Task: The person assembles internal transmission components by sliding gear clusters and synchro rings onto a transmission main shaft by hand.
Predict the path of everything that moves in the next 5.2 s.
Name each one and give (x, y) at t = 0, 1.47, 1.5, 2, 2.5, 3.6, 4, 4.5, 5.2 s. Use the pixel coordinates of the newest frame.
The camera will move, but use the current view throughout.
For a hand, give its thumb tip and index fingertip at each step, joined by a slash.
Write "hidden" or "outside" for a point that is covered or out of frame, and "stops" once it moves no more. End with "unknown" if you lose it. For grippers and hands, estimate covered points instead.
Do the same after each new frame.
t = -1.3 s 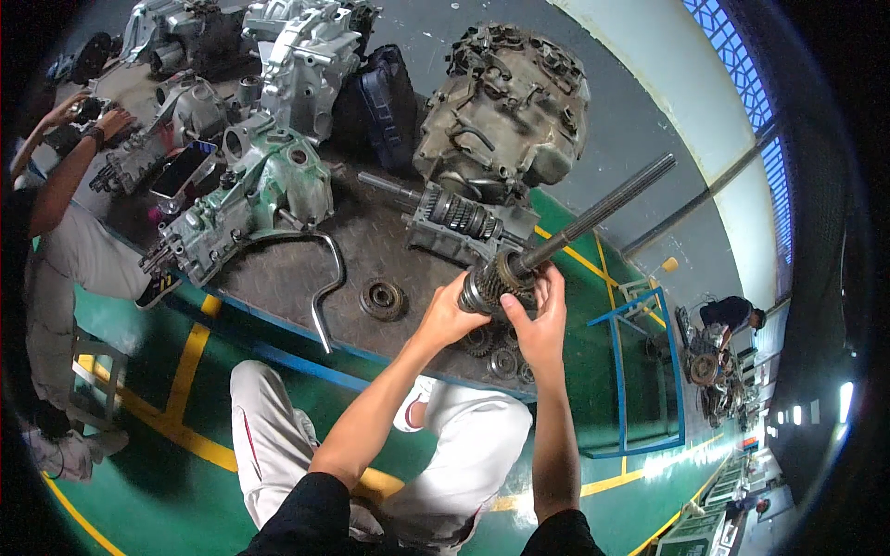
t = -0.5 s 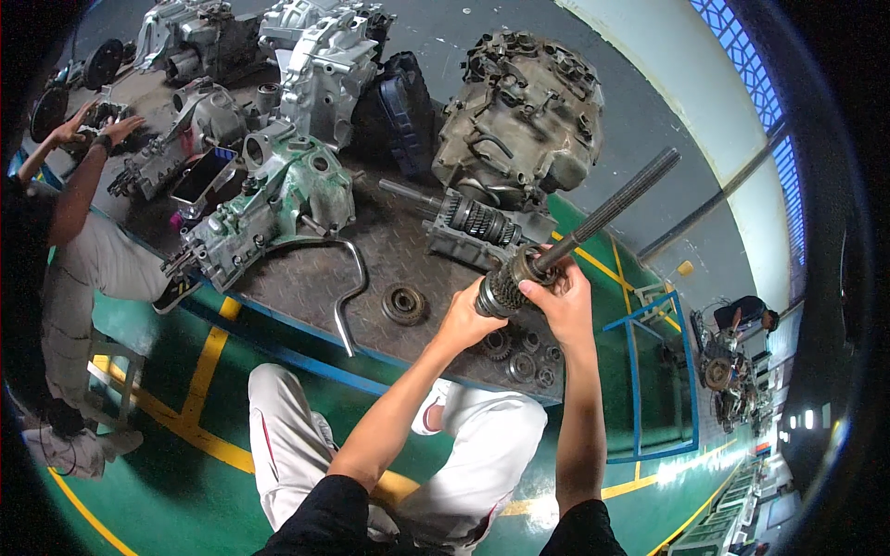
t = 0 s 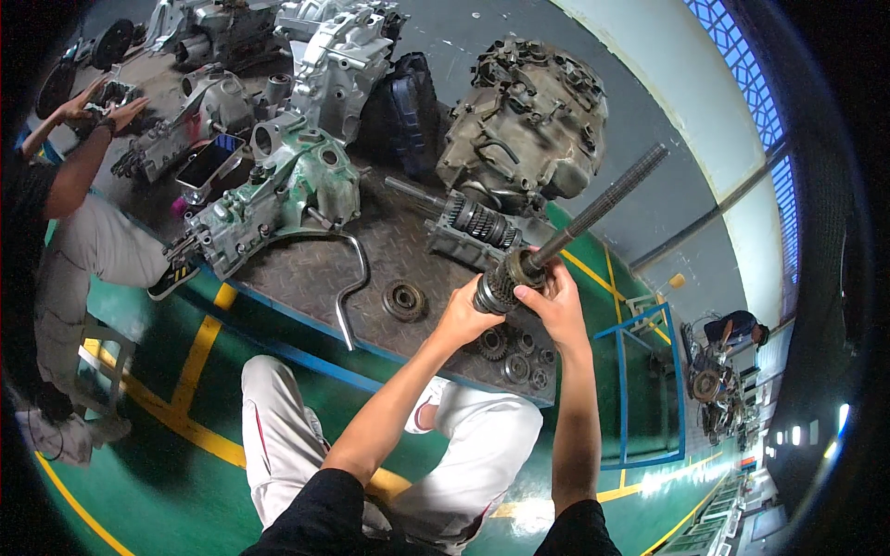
splined transmission main shaft with gears: (549, 250) (564, 256) (564, 257) (564, 246) (550, 252) (508, 239) (483, 222) (513, 242) (484, 218)
brass synchro ring: (523, 270) (539, 265) (540, 265) (543, 256) (529, 269) (516, 271) (467, 256) (519, 274) (468, 262)
left hand: (504, 314)/(500, 283) (509, 319)/(503, 286) (509, 319)/(504, 286) (506, 314)/(503, 283) (503, 318)/(499, 288) (478, 316)/(476, 294) (470, 314)/(469, 293) (478, 315)/(476, 300) (469, 311)/(467, 294)
right hand: (516, 291)/(532, 250) (530, 279)/(543, 248) (531, 278)/(543, 248) (530, 271)/(547, 236) (512, 291)/(532, 250) (518, 291)/(517, 244) (522, 293)/(521, 242) (498, 298)/(521, 254) (592, 294)/(578, 285)

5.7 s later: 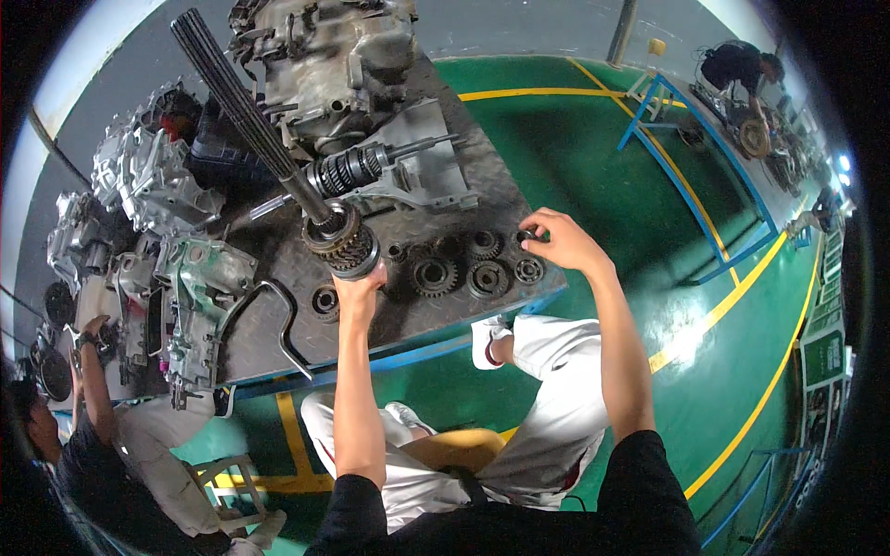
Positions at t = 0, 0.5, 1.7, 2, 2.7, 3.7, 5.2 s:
splined transmission main shaft with gears: (302, 190) (293, 198) (346, 186) (358, 188) (358, 189) (317, 195) (279, 205)
brass synchro ring: (331, 227) (323, 230) (359, 223) (365, 225) (366, 223) (339, 225) (311, 233)
small steel bushing: (526, 235) (521, 232) (502, 232) (505, 230) (501, 229) (496, 216) (520, 228)
small helical gear: (484, 245) (484, 245) (484, 243) (486, 244) (481, 240) (483, 218) (513, 191)
left hand: (379, 262)/(368, 271) (375, 263)/(367, 272) (396, 270)/(383, 248) (401, 269)/(386, 247) (401, 266)/(384, 244) (384, 267)/(371, 257) (370, 267)/(364, 266)
right hand: (526, 246)/(523, 226) (515, 252)/(514, 225) (489, 251)/(488, 227) (492, 246)/(492, 221) (490, 238)/(493, 224) (487, 232)/(492, 208) (526, 197)/(504, 181)

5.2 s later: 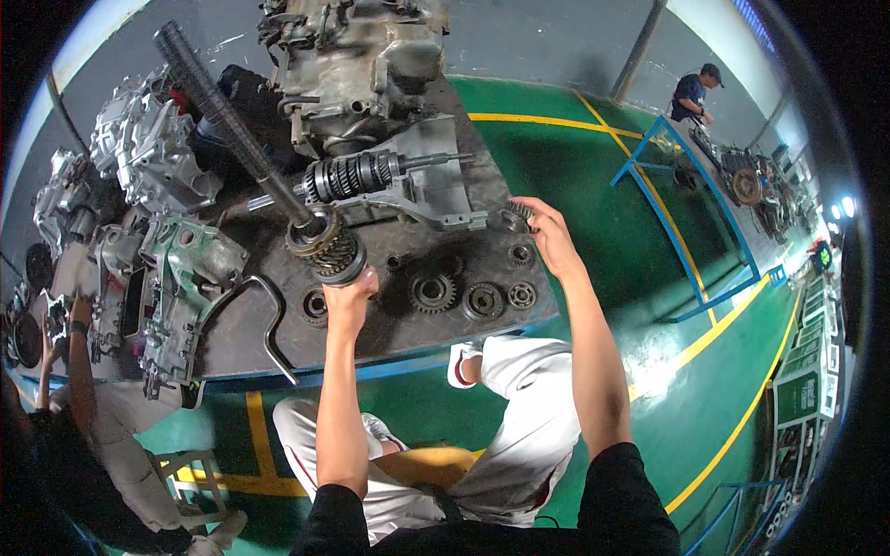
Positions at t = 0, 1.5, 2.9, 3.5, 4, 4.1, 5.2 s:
splined transmission main shaft with gears: (284, 199) (307, 192) (292, 180) (291, 180) (320, 174) (319, 178) (373, 182)
brass synchro ring: (313, 232) (329, 229) (314, 219) (317, 219) (337, 215) (338, 221) (373, 222)
small helical gear: (517, 217) (469, 243) (475, 253) (484, 258) stops
left hand: (368, 276)/(362, 274) (379, 276)/(371, 273) (374, 263)/(362, 269) (375, 263)/(362, 266) (388, 266)/(376, 264) (386, 266)/(375, 264) (402, 270)/(392, 257)
right hand: (530, 225)/(510, 206) (473, 257)/(478, 227) (476, 279)/(472, 234) (511, 264)/(506, 238) (514, 245)/(513, 236) (513, 246)/(513, 236) (429, 332)/(427, 323)

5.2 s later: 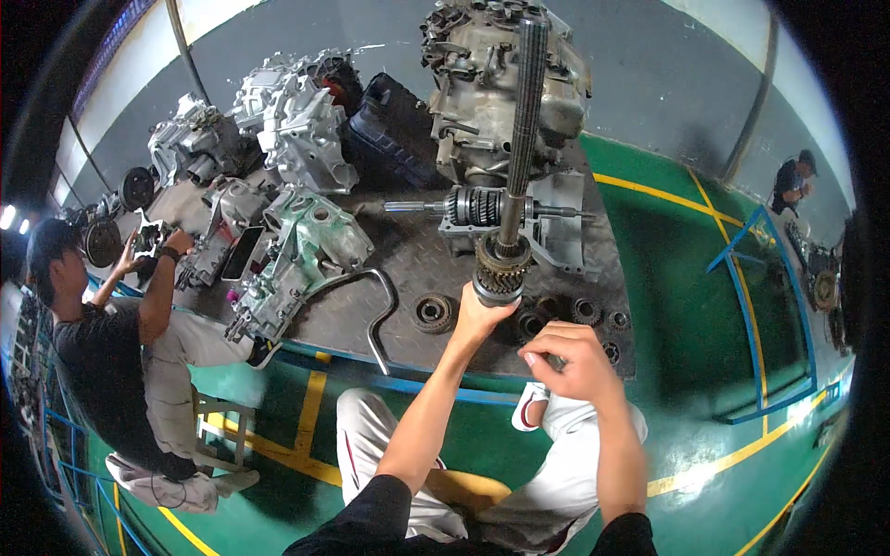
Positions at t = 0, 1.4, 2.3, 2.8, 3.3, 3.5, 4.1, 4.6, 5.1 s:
splined transmission main shaft with gears: (512, 217) (519, 222) (497, 206) (516, 210) (501, 209) (514, 210) (535, 202) (571, 195) (563, 182)
brass synchro ring: (503, 252) (510, 255) (495, 245) (509, 247) (498, 243) (507, 246) (524, 239) (553, 231) (548, 222)
left hand: (518, 301)/(511, 287) (522, 302)/(514, 283) (515, 292)/(506, 285) (522, 295)/(513, 279) (513, 290)/(505, 291) (523, 296)/(514, 281) (531, 286)/(516, 264) (544, 283)/(527, 257) (545, 280)/(527, 255)
right hand: (533, 357)/(533, 348) (613, 238)/(611, 233) (567, 370)/(581, 355) (569, 370)/(580, 357) (570, 365)/(583, 336) (580, 347)/(590, 331) (430, 338)/(421, 297) stops

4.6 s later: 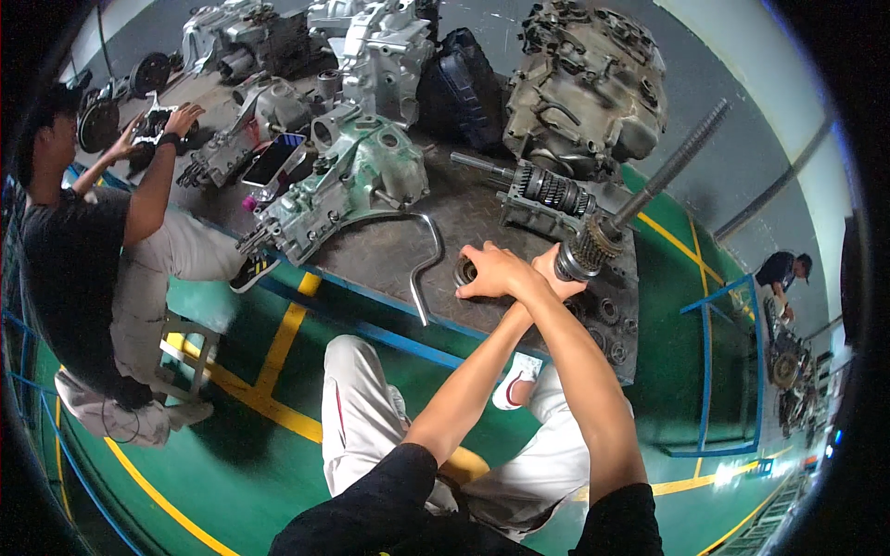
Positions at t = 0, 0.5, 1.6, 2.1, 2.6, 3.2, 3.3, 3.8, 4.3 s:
splined transmission main shaft with gears: (630, 208) (631, 196) (631, 198) (651, 228) (657, 249) (660, 254) (660, 252) (652, 239) (614, 216)
brass synchro ring: (605, 234) (605, 224) (606, 225) (620, 247) (622, 264) (621, 268) (622, 269) (614, 257) (583, 245)
dark toothed synchro hub: (469, 274) hidden (471, 270) (775, 90) (768, 171) (776, 164) (776, 163) (769, 150) (709, 137)
steel synchro sleeve ring: (467, 272) (468, 269) (464, 239) stops
left hand: (584, 277)/(573, 248) (587, 274)/(576, 247) (592, 280)/(582, 247) (588, 290)/(578, 259) (589, 302)/(578, 267) (591, 301)/(579, 274) (591, 301)/(580, 274) (586, 298)/(580, 267) (572, 289)/(568, 264)
right hand: (461, 295)/(461, 254) (467, 296)/(464, 251) (465, 277)/(483, 256) (779, 94)/(772, 68) (795, 165)/(764, 135) (810, 163)/(765, 123) (809, 161)/(763, 121) (792, 149)/(760, 113) (692, 129)/(700, 111)

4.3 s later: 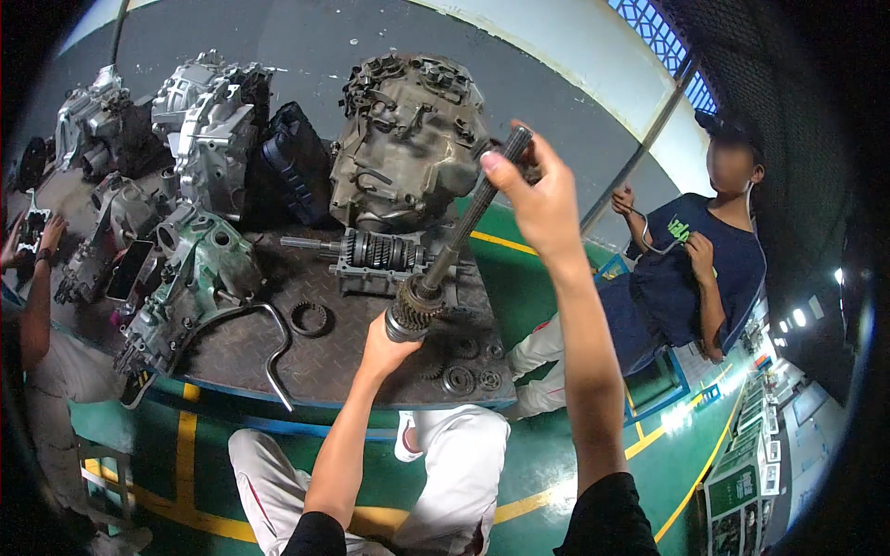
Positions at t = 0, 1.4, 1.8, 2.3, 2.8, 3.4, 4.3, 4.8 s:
splined transmission main shaft with gears: (445, 259) (439, 244) (460, 247) (461, 249) (460, 253) (515, 225) (485, 267) (483, 262)
dark toothed synchro hub: (510, 160) (411, 270) (429, 275) (441, 273) (442, 281) (449, 282) (459, 285) (463, 283)
steel synchro sleeve ring: (309, 318) (309, 318) (309, 318) (309, 318) (305, 317) (386, 322) (442, 289) (443, 287)
right hand: (483, 161)/(499, 137) (417, 289)/(419, 244) (431, 298)/(432, 249) (432, 305)/(454, 262) (305, 352)/(308, 308) (381, 349)/(387, 261) (444, 320)/(479, 229) (443, 321)/(465, 227)

